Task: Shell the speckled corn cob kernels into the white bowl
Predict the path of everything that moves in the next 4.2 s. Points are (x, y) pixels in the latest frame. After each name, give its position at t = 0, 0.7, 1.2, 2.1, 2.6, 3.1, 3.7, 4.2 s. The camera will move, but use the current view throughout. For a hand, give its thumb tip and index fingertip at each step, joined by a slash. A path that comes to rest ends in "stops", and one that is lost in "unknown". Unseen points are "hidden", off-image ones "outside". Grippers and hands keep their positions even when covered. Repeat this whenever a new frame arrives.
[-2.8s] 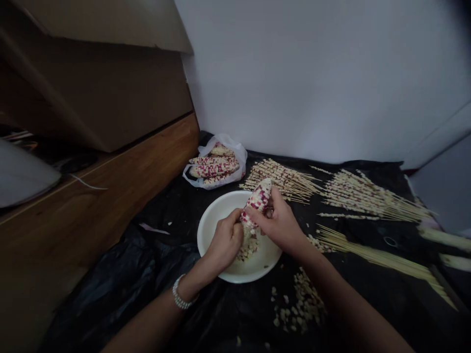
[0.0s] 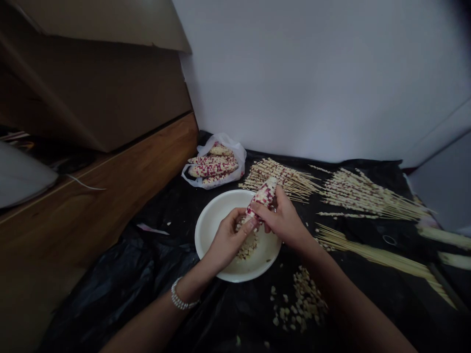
speckled corn cob: (258, 208) (255, 208) (258, 208) (257, 207) (254, 209) (260, 211) (264, 207) (280, 194)
left hand: (255, 219)/(255, 215) (248, 226)/(249, 225) (250, 213)/(254, 220) (255, 221)/(255, 223) (246, 227)/(252, 225) (241, 224)/(249, 221) (255, 222)/(255, 228) (239, 214)/(243, 206)
right hand: (253, 205)/(266, 201) (249, 208)/(264, 203) (253, 202)/(268, 201) (252, 206)/(266, 203) (247, 213)/(261, 205) unknown

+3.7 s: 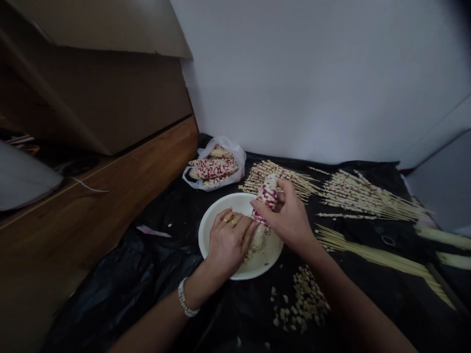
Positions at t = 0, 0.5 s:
speckled corn cob: (263, 208) (279, 195)
left hand: (255, 223)/(256, 229) (240, 215)/(243, 207)
right hand: (253, 202)/(270, 186) (278, 182)/(290, 174)

